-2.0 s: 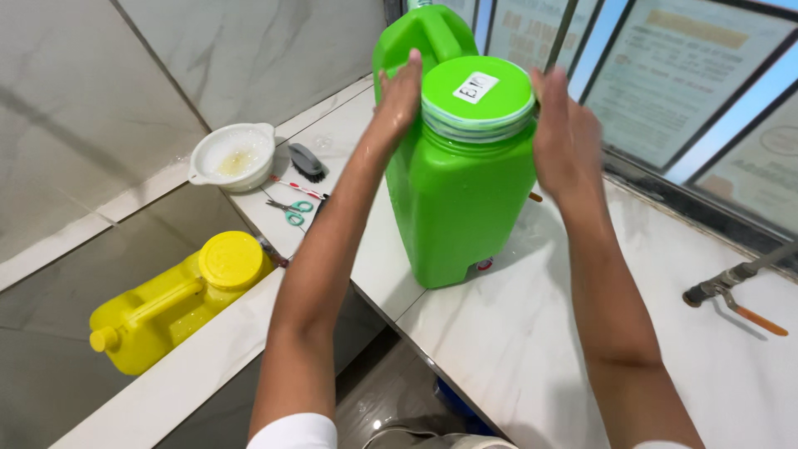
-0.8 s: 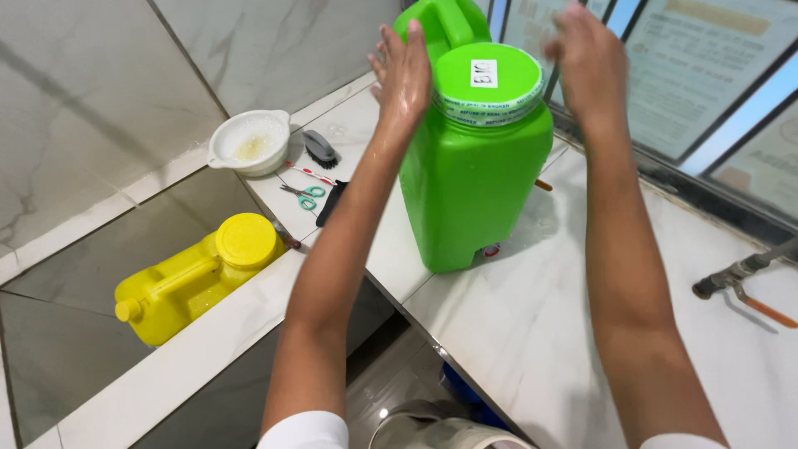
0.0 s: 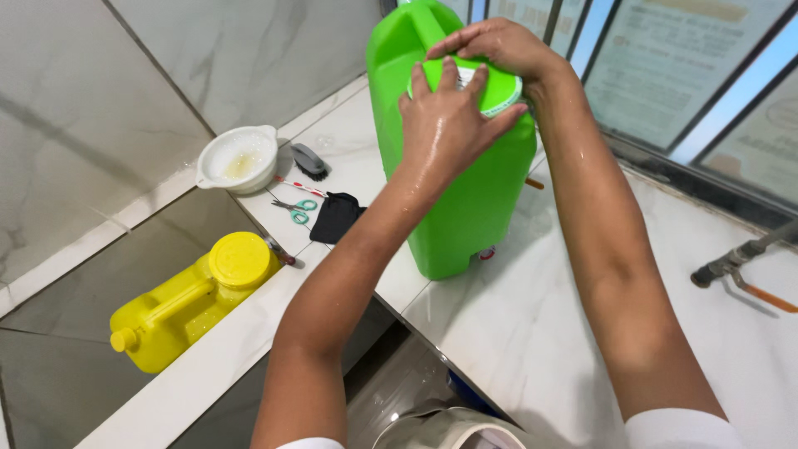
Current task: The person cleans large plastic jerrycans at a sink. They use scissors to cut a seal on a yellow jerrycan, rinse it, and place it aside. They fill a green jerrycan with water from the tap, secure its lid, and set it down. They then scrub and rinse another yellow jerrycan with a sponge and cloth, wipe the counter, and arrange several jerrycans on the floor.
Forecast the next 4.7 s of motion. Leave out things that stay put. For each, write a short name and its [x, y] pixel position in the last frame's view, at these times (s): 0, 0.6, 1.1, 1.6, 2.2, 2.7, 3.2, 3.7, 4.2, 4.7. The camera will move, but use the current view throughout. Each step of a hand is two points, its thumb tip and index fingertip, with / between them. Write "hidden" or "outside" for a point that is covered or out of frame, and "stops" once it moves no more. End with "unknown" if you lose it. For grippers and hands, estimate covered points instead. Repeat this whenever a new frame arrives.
green jerrycan: [456, 168] [456, 168] [456, 168] [463, 164] [439, 160] [462, 302] outside outside outside outside
green screw cap with white label: [480, 85] [481, 97] [508, 113] [531, 120] [436, 92] [462, 247] outside outside outside outside
left hand: [521, 112]/[482, 67] [483, 138]/[484, 76] [484, 154]/[493, 69] [445, 50]/[480, 19] [430, 59]/[440, 43] [470, 260]/[481, 251] outside outside outside outside
right hand: [464, 53]/[442, 49] [489, 59]/[468, 52] [518, 65]/[499, 57] [589, 195]/[553, 196] [499, 244]/[480, 231] [529, 393]/[503, 365] outside outside outside outside

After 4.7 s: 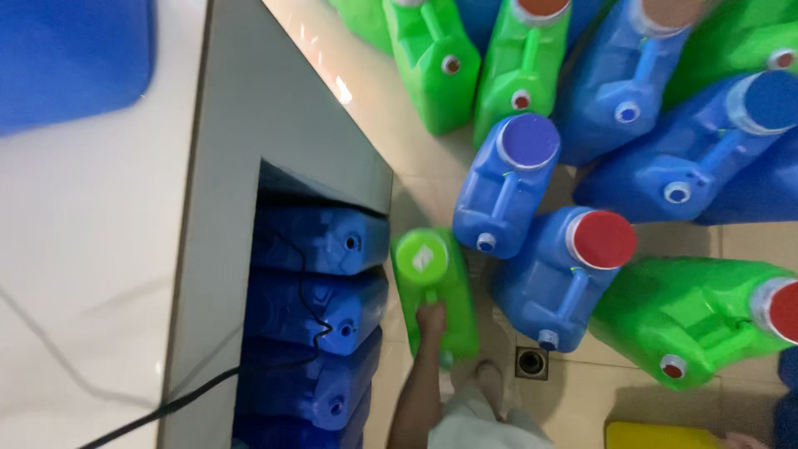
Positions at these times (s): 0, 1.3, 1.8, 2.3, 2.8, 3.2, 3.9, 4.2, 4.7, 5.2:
left hand: [443, 293]/[442, 305] [735, 446]/[740, 431] outside outside outside outside outside outside outside outside
right hand: [668, 382]/[662, 374] outside outside outside outside outside outside outside outside outside

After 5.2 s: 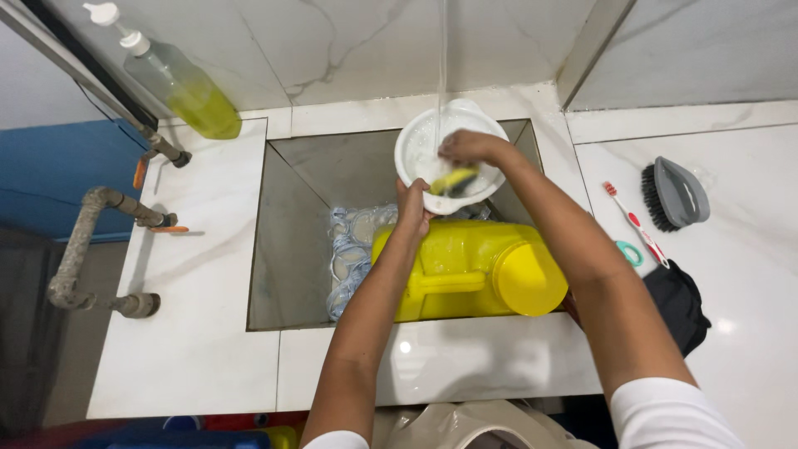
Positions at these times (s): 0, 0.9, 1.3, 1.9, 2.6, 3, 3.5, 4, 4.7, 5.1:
yellow jerrycan: [461, 271] [461, 271] [461, 271] [461, 271] [461, 271] [461, 271] [461, 271] [444, 246] [431, 219] [432, 222]
yellow screw cap: [531, 278] [531, 278] [531, 278] [531, 278] [531, 278] [531, 278] [531, 278] [515, 233] [473, 161] [498, 167]
white plastic bowl: [451, 156] [426, 157] [421, 159] [437, 160] [433, 154] [433, 151] [495, 137] [590, 134] stops
yellow and green sponge: [454, 182] [417, 160] [414, 164] [425, 160] [415, 152] [413, 147] [463, 137] [565, 132] [482, 144] [423, 183]
left hand: [427, 182]/[418, 167] [414, 179]/[392, 170] [413, 183]/[390, 172] [418, 180]/[401, 168] [413, 179]/[395, 167] [409, 179]/[395, 166] [440, 163]/[439, 159] [456, 256]/[440, 239] [449, 206]/[427, 197] [455, 213]/[434, 204]
right hand: [428, 152]/[432, 158] [445, 108]/[440, 123] [428, 87]/[422, 85] [456, 74]/[448, 78] [466, 203]/[454, 186] [455, 198]/[445, 192] [503, 194]/[493, 185] [572, 180]/[569, 168] [481, 174]/[499, 138] [458, 171]/[457, 159]

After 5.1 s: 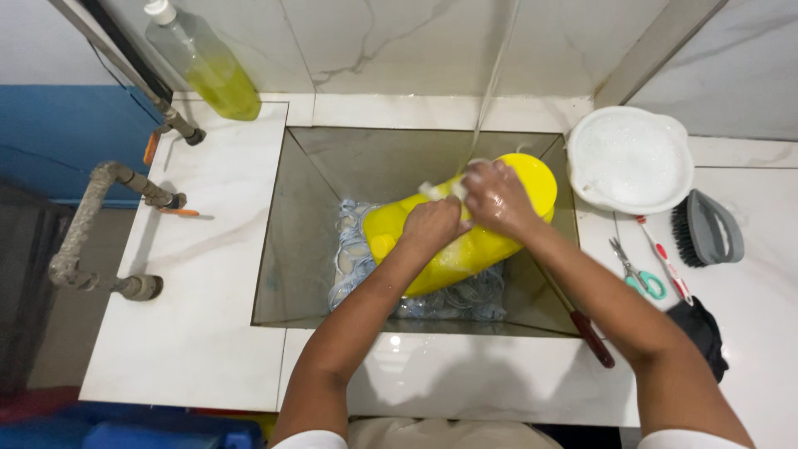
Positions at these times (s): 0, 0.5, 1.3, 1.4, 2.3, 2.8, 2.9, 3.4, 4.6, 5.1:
yellow jerrycan: [451, 231] [415, 241] [404, 214] [388, 218] [381, 231] [385, 230] [393, 231] [406, 232] [392, 234] [388, 231]
yellow screw cap: [529, 183] [454, 195] [374, 144] [338, 156] [319, 169] [332, 167] [357, 165] [395, 159] [337, 269] [312, 251]
yellow and green sponge: [446, 190] [450, 152] [389, 235] [374, 255] [399, 265] [427, 239] [410, 186] [435, 134] [426, 166] [471, 213]
left hand: [473, 222]/[452, 210] [419, 236]/[391, 227] [369, 194]/[352, 201] [349, 195]/[333, 204] [327, 216]/[320, 229] [329, 216]/[329, 230] [343, 217]/[342, 228] [377, 212]/[370, 223] [387, 215]/[376, 191] [369, 218]/[357, 196]
right hand: [483, 180]/[482, 167] [461, 148]/[452, 150] [375, 256]/[369, 248] [373, 270]/[357, 253] [405, 248]/[399, 243] [423, 235]/[429, 214] [407, 210]/[417, 188] [430, 154]/[433, 142] [415, 163]/[411, 172] [455, 211]/[448, 214]

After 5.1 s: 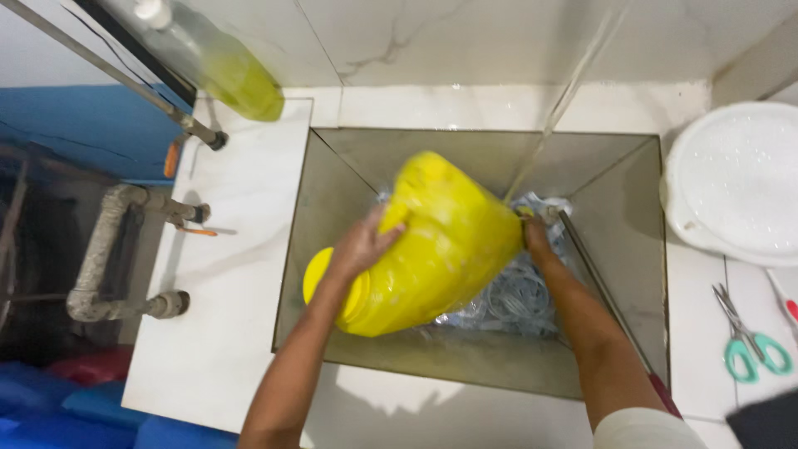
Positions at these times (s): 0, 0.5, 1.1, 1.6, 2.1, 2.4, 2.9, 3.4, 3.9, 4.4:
yellow jerrycan: [421, 249] [413, 252] [448, 235] [460, 238] [480, 237] [484, 239] [469, 236] [445, 242] [505, 230] [516, 226]
yellow screw cap: [332, 282] [352, 305] [377, 273] [385, 280] [420, 276] [538, 253] [487, 160] [439, 169] [586, 197] [636, 173]
yellow and green sponge: [525, 215] [494, 227] [585, 207] [737, 172] [726, 168] stops
left hand: [403, 228]/[390, 202] [365, 215]/[359, 210] [443, 187]/[421, 171] [473, 204]/[458, 173] [503, 185]/[492, 142] [499, 152]/[492, 130] [440, 221]/[433, 195] [412, 230]/[399, 212] [528, 182]/[512, 153] [529, 174]/[518, 152]
right hand: [505, 211]/[497, 213] [475, 218]/[479, 217] [447, 234]/[433, 218] [653, 118]/[644, 98] [514, 133]/[496, 141] [512, 118]/[503, 128] [520, 113]/[513, 127] [520, 99]/[512, 113] [517, 107]/[498, 116] [508, 94]/[510, 109]

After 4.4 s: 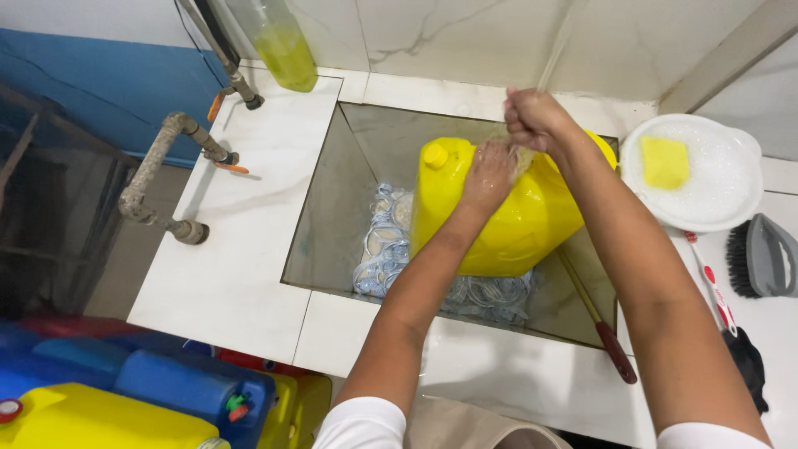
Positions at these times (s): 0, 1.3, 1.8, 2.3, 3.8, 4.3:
yellow jerrycan: [501, 207] [471, 226] [478, 232] [483, 225] [470, 209] [452, 210]
yellow screw cap: [598, 152] [547, 172] [504, 118] [511, 112] [682, 308] [682, 308]
left hand: [516, 164]/[509, 145] [457, 212]/[452, 197] [461, 229]/[453, 211] [475, 221]/[471, 203] [471, 184]/[452, 168] [429, 183]/[412, 176]
right hand: [506, 92]/[507, 104] [549, 184]/[538, 140] [537, 102]/[528, 105] [564, 88]/[553, 93] [571, 166]/[569, 169] [512, 117]/[501, 125]

